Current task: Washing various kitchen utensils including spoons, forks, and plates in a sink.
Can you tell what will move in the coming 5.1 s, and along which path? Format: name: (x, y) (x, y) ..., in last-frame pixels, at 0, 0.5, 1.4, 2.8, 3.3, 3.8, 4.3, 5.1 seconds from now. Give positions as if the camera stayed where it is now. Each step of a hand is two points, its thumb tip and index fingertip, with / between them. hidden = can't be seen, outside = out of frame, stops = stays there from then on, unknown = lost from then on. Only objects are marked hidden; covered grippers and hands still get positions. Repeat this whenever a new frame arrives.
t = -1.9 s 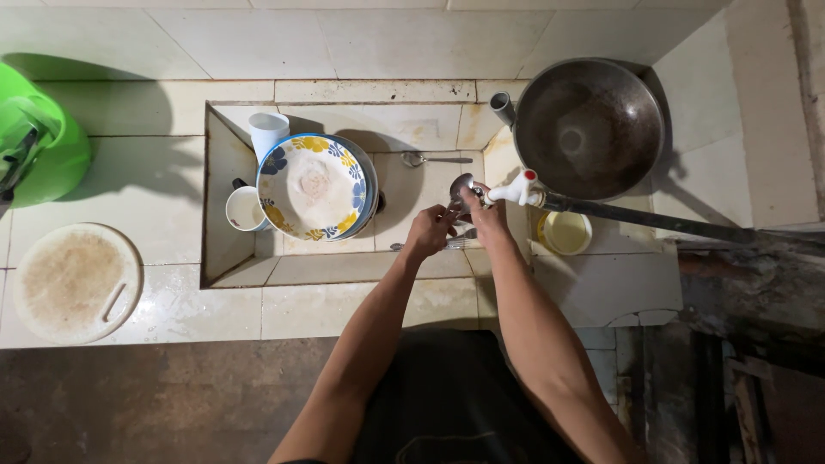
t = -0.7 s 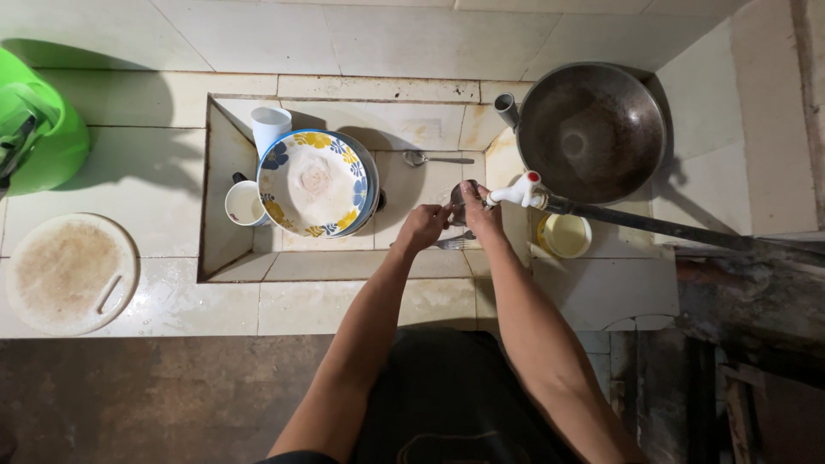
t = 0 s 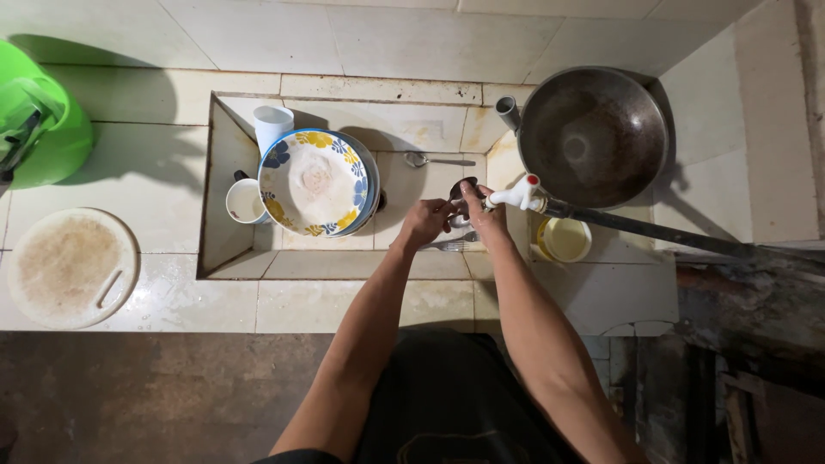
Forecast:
pair of large metal spoons: (460, 200) (460, 205) (469, 202) (465, 217) (465, 215) (471, 195) (472, 193) (461, 211)
left hand: (453, 203)/(455, 213) (454, 213)/(458, 216) (466, 212)/(455, 218) (466, 194)/(459, 209) (470, 203)/(472, 219) (466, 201)/(469, 205) (463, 200)/(469, 217) (457, 213)/(451, 221)
right hand: (463, 186)/(470, 188) (467, 183)/(467, 193) (462, 189)/(463, 196) (471, 181)/(472, 193) (482, 178)/(483, 190) (472, 183)/(475, 180) (477, 177)/(478, 182) (478, 194)/(473, 180)

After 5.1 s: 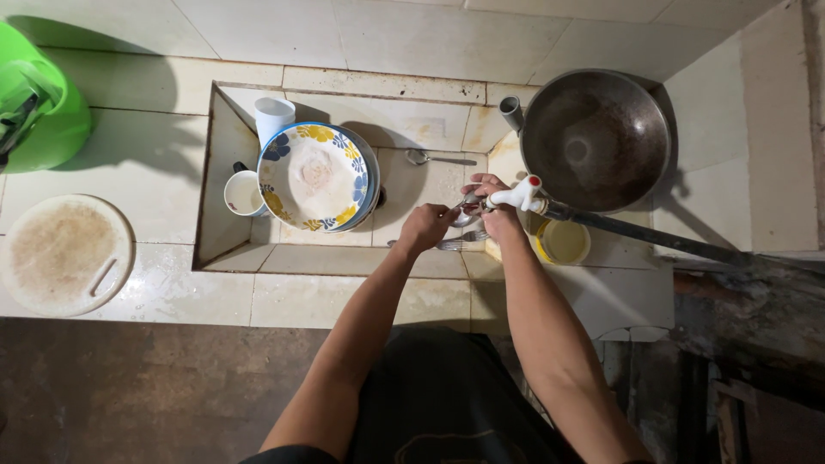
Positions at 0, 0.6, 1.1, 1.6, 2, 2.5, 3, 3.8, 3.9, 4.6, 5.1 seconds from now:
pair of large metal spoons: (462, 209) (460, 212) (462, 207) (471, 201) (480, 203) (466, 208) (443, 214) (386, 228) (374, 227) (235, 240) (120, 268)
left hand: (458, 210)/(451, 219) (458, 212)/(452, 216) (461, 200)/(448, 218) (463, 207)/(463, 213) (468, 213)/(478, 212) (448, 219)/(461, 209) (442, 226)/(426, 230) (392, 242)/(388, 245) (378, 242)/(378, 245) (287, 246)/(298, 238) (219, 273)/(239, 267)
right hand: (479, 192)/(474, 178) (462, 187)/(469, 186) (468, 176)/(467, 188) (491, 179)/(497, 186) (504, 175)/(488, 182) (480, 186)/(472, 181) (466, 192)/(458, 182) (415, 193)/(404, 183) (404, 189)/(394, 180) (288, 229)/(284, 231) (204, 240)/(206, 241)

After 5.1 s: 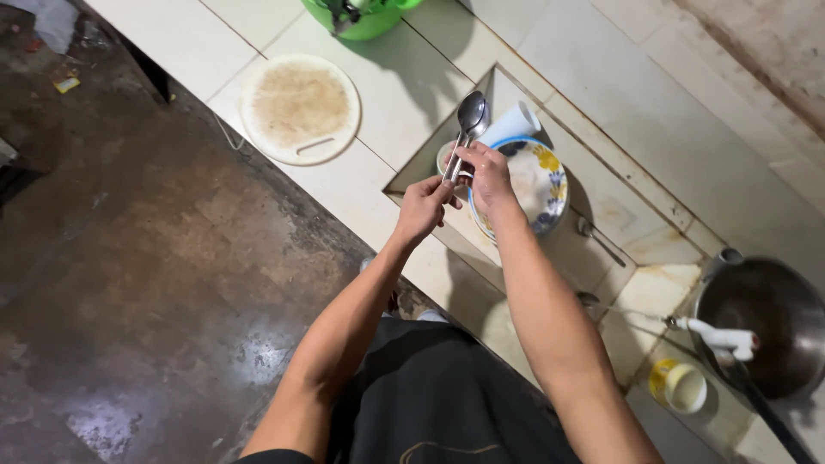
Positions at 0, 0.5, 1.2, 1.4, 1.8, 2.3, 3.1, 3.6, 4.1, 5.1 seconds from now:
pair of large metal spoons: (464, 131) (378, 34) outside outside outside outside outside outside hidden hidden
left hand: (448, 181)/(460, 188) (396, 111)/(406, 121) (321, 6)/(343, 26) (313, 5)/(333, 26) (319, 1)/(329, 24) (333, 15)/(332, 38) (345, 13)/(345, 36) (406, 66)/(399, 80) (537, 159)/(525, 163) (554, 274)/(556, 266)
right hand: (461, 148)/(456, 149) (396, 93)/(386, 83) outside/(360, 2) outside outside/(387, 2) outside/(386, 7) (404, 6)/(402, 15) (450, 55)/(448, 55) (564, 159)/(557, 157) (585, 282)/(582, 276)

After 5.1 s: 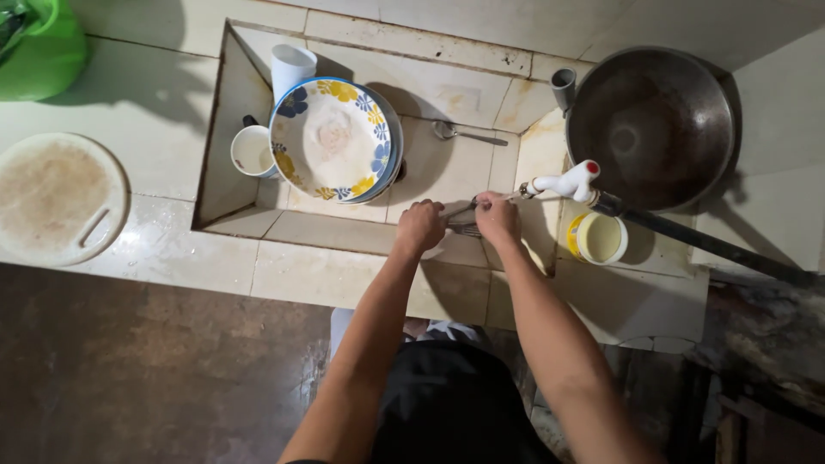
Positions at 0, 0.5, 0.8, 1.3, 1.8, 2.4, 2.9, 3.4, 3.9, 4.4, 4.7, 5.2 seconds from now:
bunch of forks and a spoon: (460, 227) (455, 222) (455, 221) (461, 207) (470, 194) (426, 189) (365, 156) (331, 155) (344, 173) stops
left hand: (442, 220)/(442, 209) (446, 226)/(438, 219) (441, 224)/(440, 220) (443, 214)/(441, 215) (453, 209)/(450, 210) (412, 213)/(413, 211) (353, 191)/(355, 174) (330, 195)/(324, 172) (286, 185)/(288, 181) (282, 180)/(284, 189) (330, 172)/(328, 178) (398, 162)/(395, 163)
right hand: (481, 205)/(477, 199) (472, 223)/(472, 214) (470, 224)/(472, 212) (493, 199)/(501, 192) (517, 183)/(532, 175) (452, 157)/(443, 153) (365, 158)/(376, 127) (349, 160)/(359, 138) (378, 154)/(376, 148) (414, 155)/(416, 149) (421, 157)/(427, 148) (458, 161)/(463, 150)

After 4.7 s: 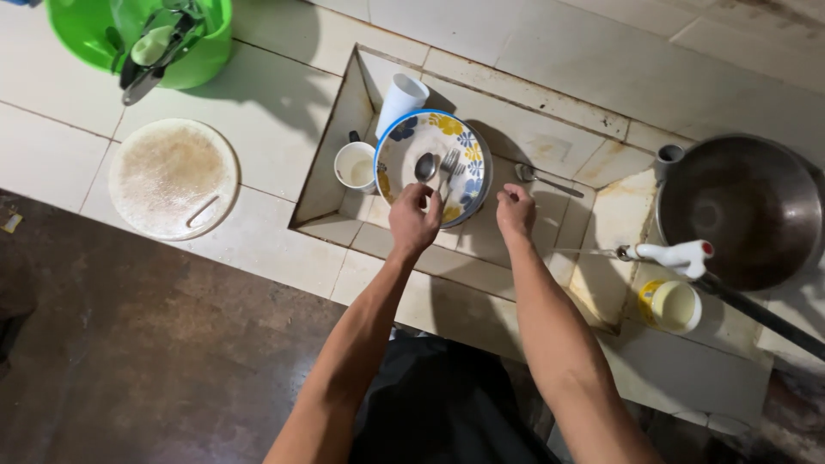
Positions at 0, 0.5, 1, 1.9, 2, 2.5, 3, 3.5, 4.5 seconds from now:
single metal spoon: (547, 180) (547, 180) (547, 180) (537, 194) (526, 188) (451, 183) stops
stack of dishes topped by a floral plate: (431, 168) (431, 168) (431, 168) (431, 168) (431, 168) (431, 168) (431, 168) (427, 173) (502, 203)
left hand: (437, 193)/(432, 197) (499, 195)/(493, 195) (522, 214)/(532, 183) (520, 191)/(521, 182) (506, 187)/(510, 176) (423, 195)/(425, 189) (388, 191)/(375, 199) (398, 199)/(396, 196) (467, 224)/(463, 212)
right hand: (500, 193)/(506, 186) (533, 203)/(539, 194) (540, 209)/(553, 184) (548, 200)/(546, 197) (538, 196)/(536, 191) (472, 201)/(468, 191) (475, 188)/(495, 175) (468, 191)/(478, 179) (539, 230)/(539, 225)

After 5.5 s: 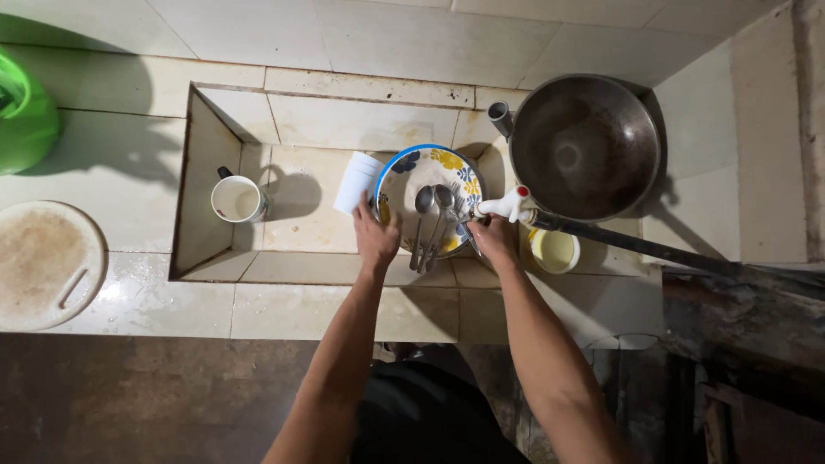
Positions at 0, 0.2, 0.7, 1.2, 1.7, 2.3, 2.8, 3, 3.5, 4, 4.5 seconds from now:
bunch of forks and a spoon: (429, 228) (429, 228) (432, 227) (438, 226) (450, 217) (455, 221) (442, 229) (440, 235) (436, 229) stops
single metal spoon: (456, 217) (456, 217) (446, 209) (454, 204) (472, 236) (471, 238) (462, 237) (454, 238) hidden hidden hidden
left hand: (398, 211)/(363, 191) (392, 207)/(363, 183) (430, 216)/(409, 196) (431, 210)/(432, 200) (457, 203)/(456, 192) (466, 194)/(469, 212) (451, 203)/(453, 206) (460, 206)/(454, 219) (444, 219)/(443, 225) (441, 219)/(438, 230) (439, 218)/(437, 228)
right hand: (470, 224)/(482, 215) (469, 216)/(491, 190) (449, 213)/(455, 198) (453, 217)/(464, 183) (476, 206)/(474, 196) (487, 200)/(481, 197) (462, 199)/(468, 192) (460, 201)/(466, 195) (447, 207)/(455, 194) (462, 186)/(459, 190) (464, 187)/(463, 187)

